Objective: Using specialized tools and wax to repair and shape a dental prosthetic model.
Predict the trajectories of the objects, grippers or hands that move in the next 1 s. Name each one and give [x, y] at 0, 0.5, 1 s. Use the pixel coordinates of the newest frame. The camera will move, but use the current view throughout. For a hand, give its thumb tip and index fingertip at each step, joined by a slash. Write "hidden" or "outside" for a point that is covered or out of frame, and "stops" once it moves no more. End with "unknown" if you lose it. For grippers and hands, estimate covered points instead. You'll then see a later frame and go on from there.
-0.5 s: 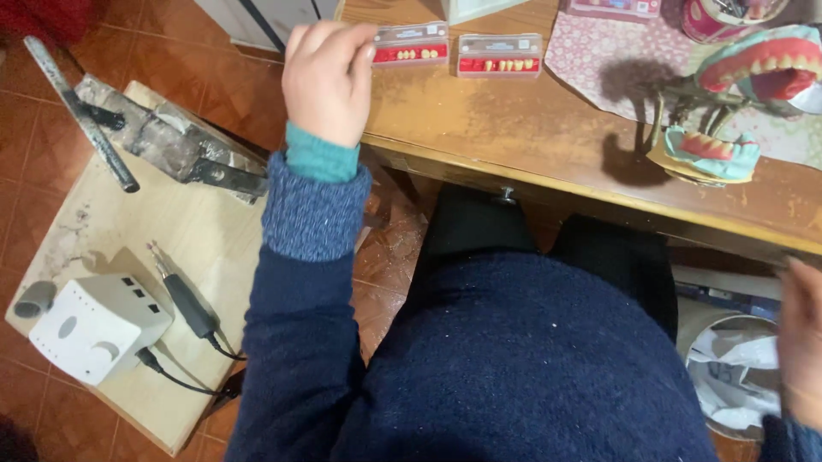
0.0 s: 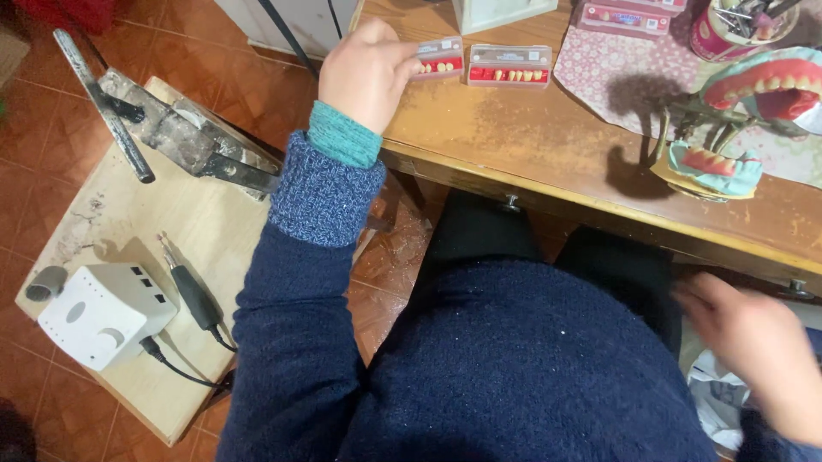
left hand: [415, 61]/[412, 48] [403, 64]/[399, 66] [407, 94]/[403, 75]
right hand: [680, 302]/[689, 293] [417, 159]/[427, 68] [416, 161]/[427, 73]

